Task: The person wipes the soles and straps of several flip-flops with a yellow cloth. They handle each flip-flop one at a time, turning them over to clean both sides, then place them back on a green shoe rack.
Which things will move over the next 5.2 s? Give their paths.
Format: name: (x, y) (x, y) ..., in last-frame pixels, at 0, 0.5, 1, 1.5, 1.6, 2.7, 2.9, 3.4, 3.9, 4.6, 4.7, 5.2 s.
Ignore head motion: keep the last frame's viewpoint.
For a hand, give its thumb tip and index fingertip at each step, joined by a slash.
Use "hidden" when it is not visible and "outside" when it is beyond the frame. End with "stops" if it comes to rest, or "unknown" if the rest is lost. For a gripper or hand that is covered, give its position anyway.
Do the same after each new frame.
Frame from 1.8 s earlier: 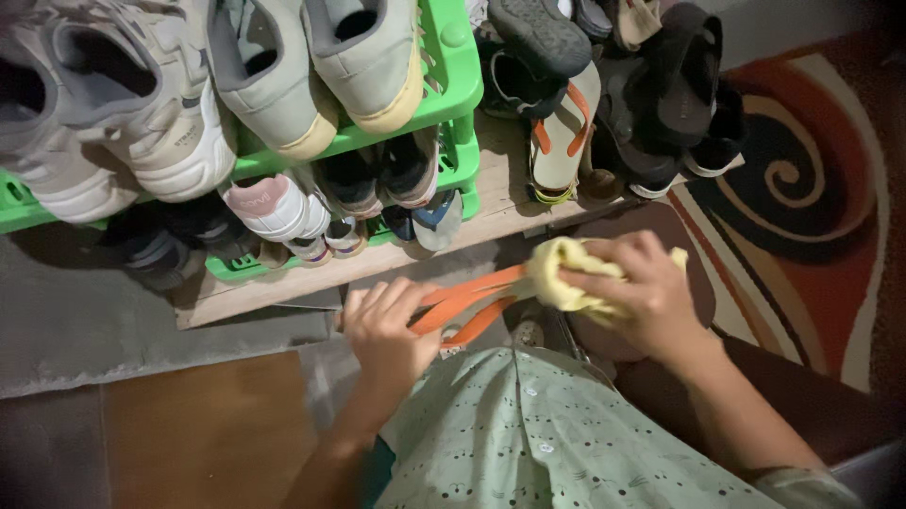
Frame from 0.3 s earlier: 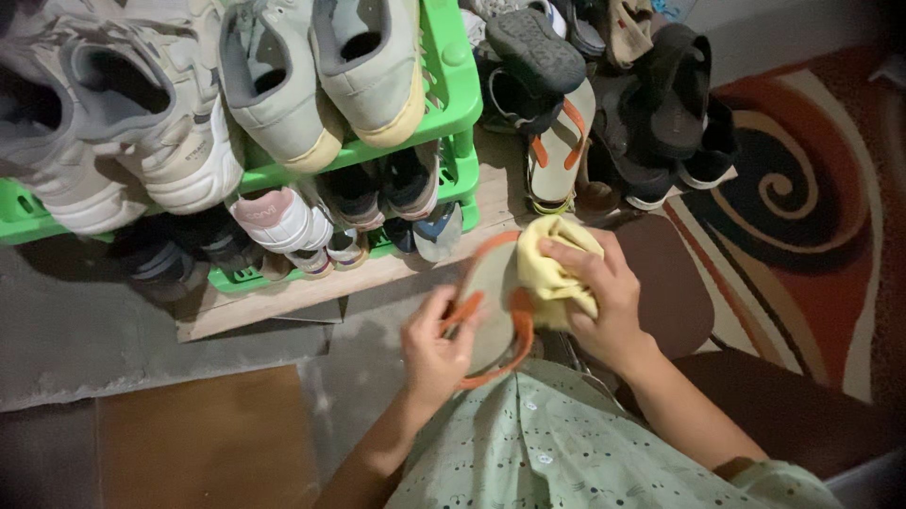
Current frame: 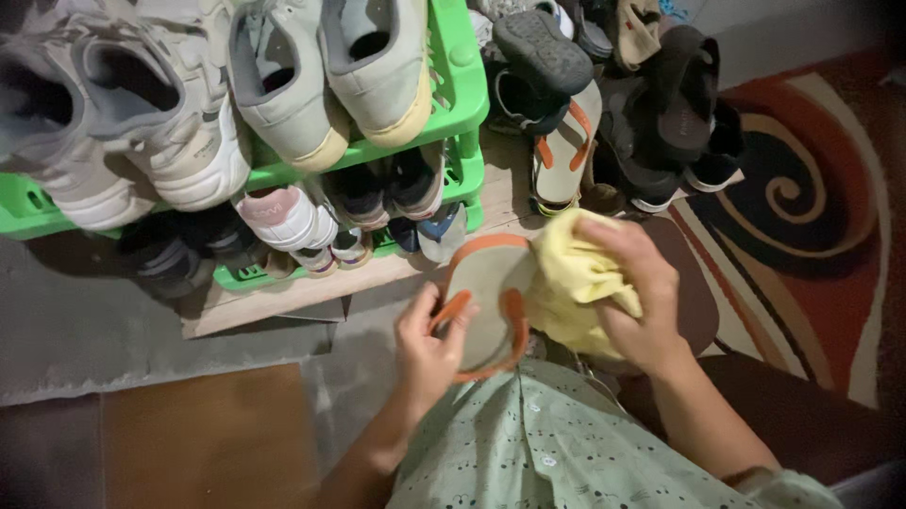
yellow cloth: (575, 280) (557, 300) (543, 315) (544, 297) (553, 286) (495, 292) (498, 322) (480, 335) (530, 323) (543, 324) (545, 316) (519, 304)
beige flip-flop with orange straps: (487, 304) (465, 289) (432, 278) (460, 333) (463, 325) (463, 283) (436, 273) (406, 298) (456, 319) (465, 307) (468, 293) (463, 247)
left hand: (472, 305)/(461, 304) (458, 292)/(447, 279) (441, 282)/(395, 256) (461, 328)/(468, 309) (453, 336)/(453, 304) (441, 277)/(436, 268) (408, 276)/(403, 263) (377, 304)/(370, 299) (435, 317)/(419, 305) (460, 312)/(435, 303) (447, 300)/(435, 289) (445, 275)/(427, 257)
right hand: (585, 286)/(581, 237) (572, 316)/(547, 273) (552, 320)/(539, 275) (554, 310)/(520, 285) (562, 306)/(535, 274) (506, 321)/(485, 281) (499, 363)/(458, 331) (498, 371)/(467, 351) (516, 345)/(516, 315) (514, 332)/(512, 327) (515, 313)/(511, 312) (490, 271)/(490, 270)

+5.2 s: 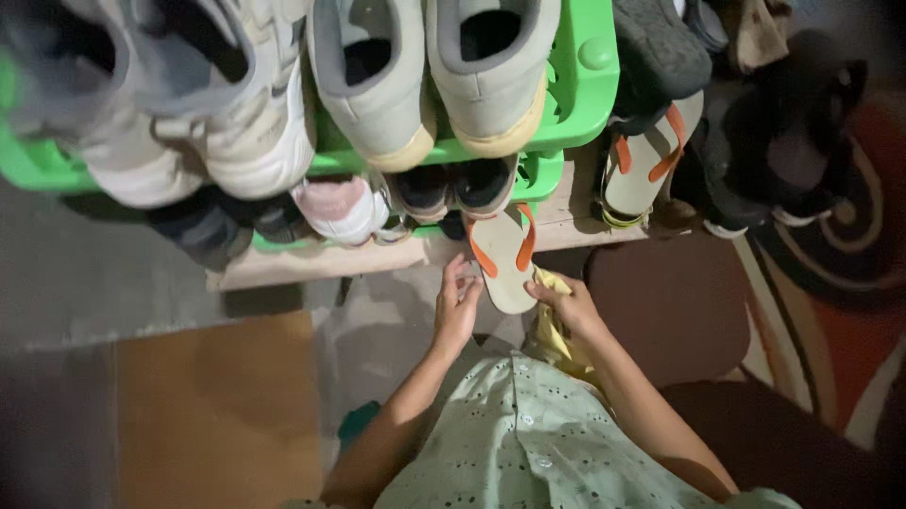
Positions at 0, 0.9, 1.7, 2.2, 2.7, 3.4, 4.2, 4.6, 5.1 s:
yellow cloth: (555, 328) (509, 292) (500, 274) (500, 301) (499, 295) (514, 297) (592, 260) (658, 223) (678, 207)
beige flip-flop with orange straps: (504, 254) (490, 243) (477, 244) (486, 248) (497, 246) (488, 238) (488, 238) (488, 238) hidden
beige flip-flop with orange straps: (647, 158) (647, 158) (647, 158) (647, 158) (647, 158) (647, 158) (647, 158) (647, 158) (664, 128)
left hand: (479, 281)/(461, 257) (456, 269)/(444, 233) (440, 263)/(444, 234) (463, 272)/(453, 236) (454, 255)/(454, 236) (474, 271)/(453, 242) (525, 266)/(526, 238) (640, 198)/(630, 160) (655, 167)/(632, 136)
right hand: (531, 288)/(528, 283) (518, 244)/(520, 239) (491, 282)/(506, 258) (495, 262)/(511, 244) (510, 260)/(523, 245) (524, 264)/(537, 256) (593, 249)/(615, 221) (659, 196)/(673, 156) (659, 177)/(657, 149)

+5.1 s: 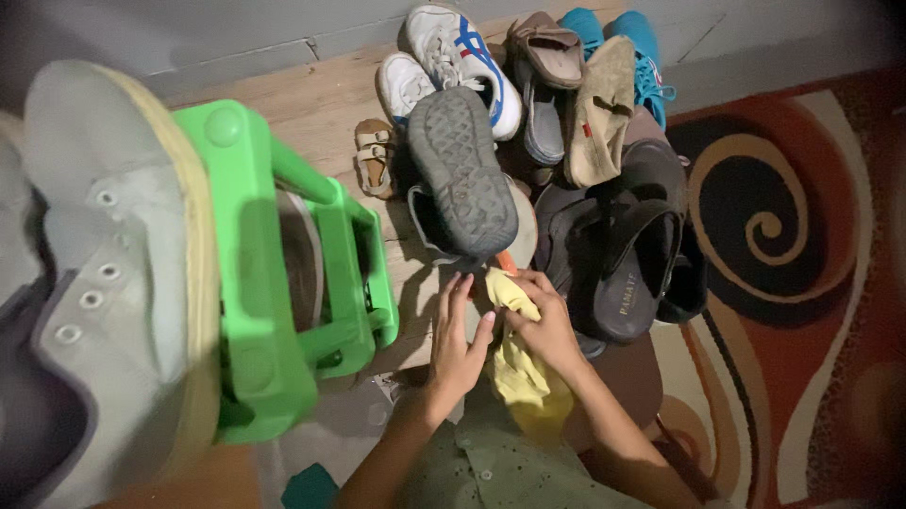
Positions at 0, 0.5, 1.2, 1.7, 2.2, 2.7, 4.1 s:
yellow cloth: (521, 353) (556, 358) (557, 426) (430, 461) outside outside outside
beige flip-flop with orange straps: (512, 252) (541, 273) (502, 327) (441, 368) (381, 428) (362, 452) (381, 507)
left hand: (489, 314)/(467, 274) (486, 310)/(469, 277) (471, 348)/(477, 349) (406, 437)/(410, 405) (312, 478)/(333, 450) outside/(309, 479) outside
right hand: (505, 313)/(503, 279) (541, 337)/(544, 297) (546, 408)/(543, 369) (422, 451)/(431, 406) outside outside outside

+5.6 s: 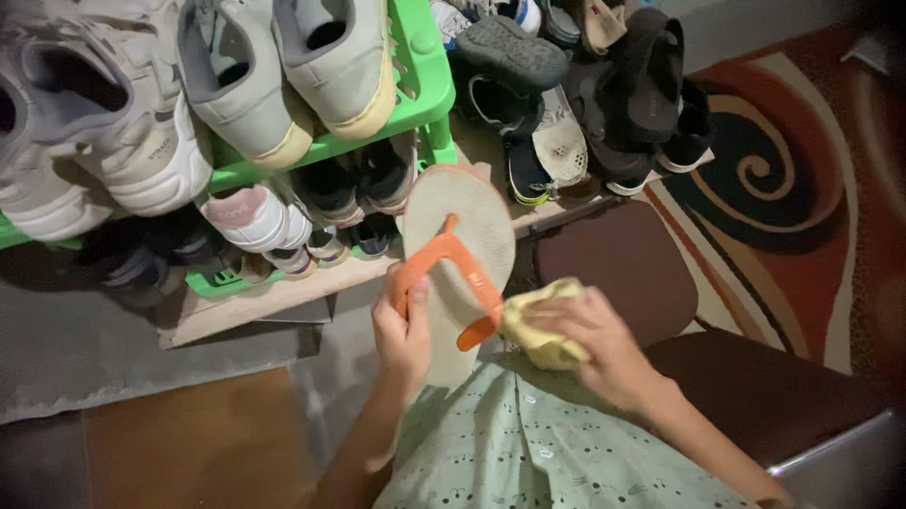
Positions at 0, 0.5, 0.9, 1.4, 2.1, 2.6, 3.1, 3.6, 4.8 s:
yellow cloth: (541, 322) (588, 309) (589, 312) (557, 305) (577, 268) (590, 270) (567, 240) (562, 289) (530, 253)
beige flip-flop with orange straps: (456, 274) (514, 290) (518, 283) (496, 327) (490, 299) (500, 313) (505, 295) (498, 254) (507, 253)
left hand: (420, 280)/(420, 265) (492, 328)/(471, 268) (481, 322)/(475, 293) (465, 341)/(485, 317) (457, 327)/(443, 301) (483, 327)/(450, 317) (482, 323)/(452, 319) (475, 296)/(453, 295) (488, 304)/(486, 291)
right hand: (542, 344)/(524, 318) (589, 280)/(598, 221) (612, 271)/(626, 232) (577, 326)/(527, 310) (590, 288)/(566, 263) (565, 315)/(534, 289) (582, 275)/(562, 230) (580, 295)/(548, 260) (538, 277)/(515, 239)

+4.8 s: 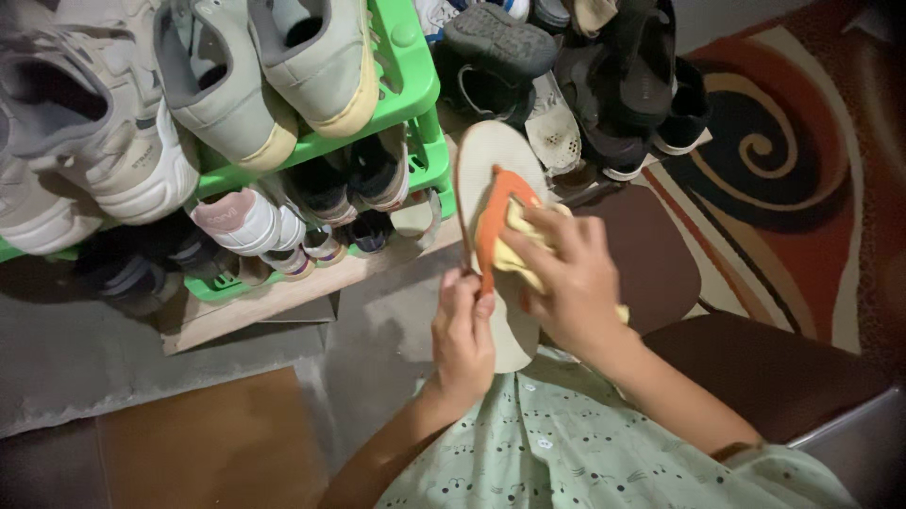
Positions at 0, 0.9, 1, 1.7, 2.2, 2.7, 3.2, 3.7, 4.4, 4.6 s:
yellow cloth: (521, 247) (518, 308) (525, 312) (581, 264) (576, 284) (504, 309) (500, 318) (570, 266) (540, 282) (542, 293)
beige flip-flop with orange straps: (498, 247) (479, 210) (469, 203) (491, 253) (490, 248) (485, 235) (466, 207) (499, 254) (479, 263) (476, 254)
left hand: (481, 299)/(478, 287) (457, 270)/(454, 262) (453, 269)/(452, 260) (454, 295)/(452, 296) (457, 297)/(452, 286) (450, 285)/(445, 276) (436, 267)/(439, 252) (462, 297)/(460, 298) (491, 302)/(438, 243) (478, 292)/(432, 238)
right hand: (530, 271)/(505, 233) (541, 345)/(500, 323) (555, 362)/(507, 347) (595, 284)/(563, 237) (607, 301)/(574, 250) (540, 331)/(501, 296) (525, 359)/(489, 352) (561, 270)/(564, 207) (542, 312)/(530, 255) (552, 347)/(516, 298)

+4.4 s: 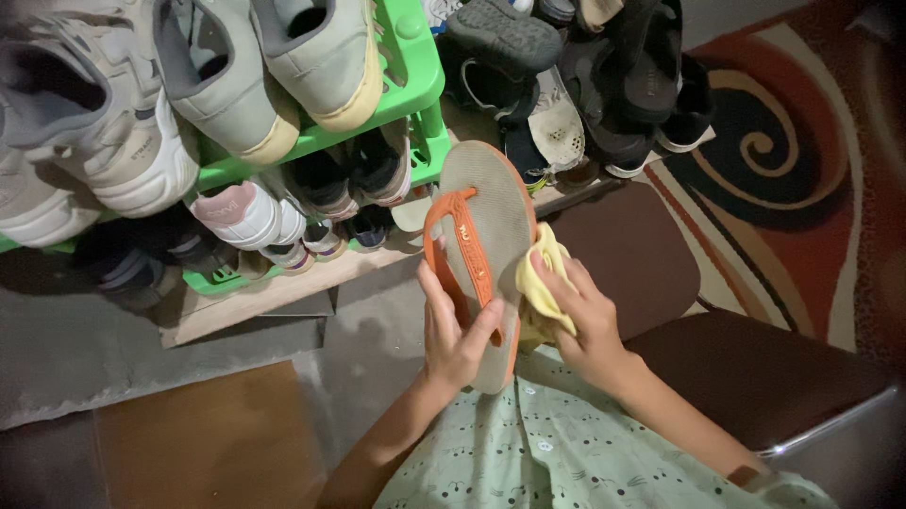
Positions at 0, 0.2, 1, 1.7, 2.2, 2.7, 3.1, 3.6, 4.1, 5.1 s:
yellow cloth: (544, 283) (545, 294) (527, 327) (582, 299) (574, 278) (625, 284) (605, 306) (585, 295) (577, 289) (636, 241)
beige flip-flop with orange straps: (481, 263) (478, 254) (463, 252) (503, 289) (500, 322) (515, 259) (484, 238) (498, 226) (502, 233) (536, 279)
left hand: (494, 303)/(441, 243) (481, 293)/(434, 238) (474, 306)/(407, 251) (469, 334)/(455, 264) (477, 356)/(483, 276) (505, 323)/(450, 249) (514, 313)/(477, 259) (485, 286)/(473, 248) (473, 290)/(463, 251) (480, 320)/(475, 276)
right hand: (544, 313)/(533, 256) (554, 348)/(519, 299) (557, 357)/(528, 314) (594, 320)/(582, 267) (557, 316)/(547, 256) (637, 279)/(626, 239) (595, 314)/(600, 272) (571, 328)/(562, 281) (568, 323)/(551, 280) (616, 276)/(648, 204)

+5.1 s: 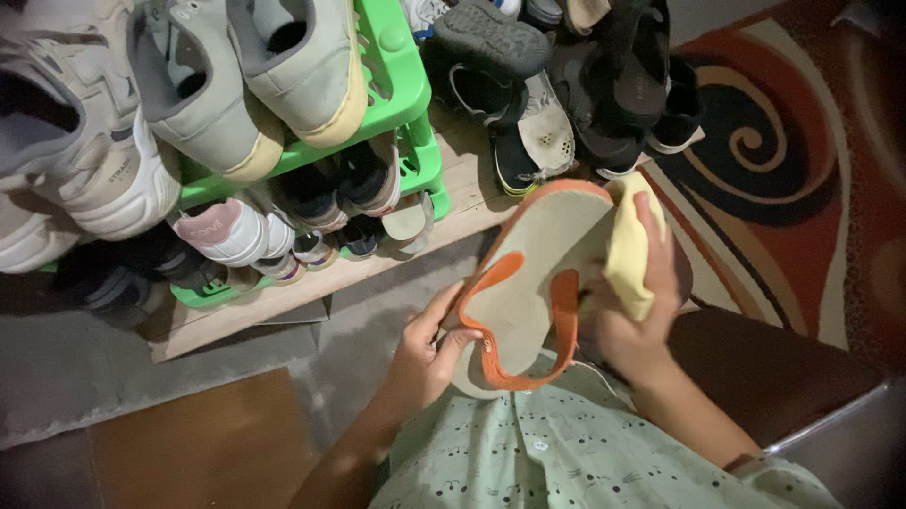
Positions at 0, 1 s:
yellow cloth: (630, 247) (591, 256)
beige flip-flop with orange straps: (529, 286) (491, 285)
left hand: (473, 328)/(468, 282) (433, 328)/(443, 292)
right hand: (610, 283)/(642, 210) (578, 281)/(569, 229)

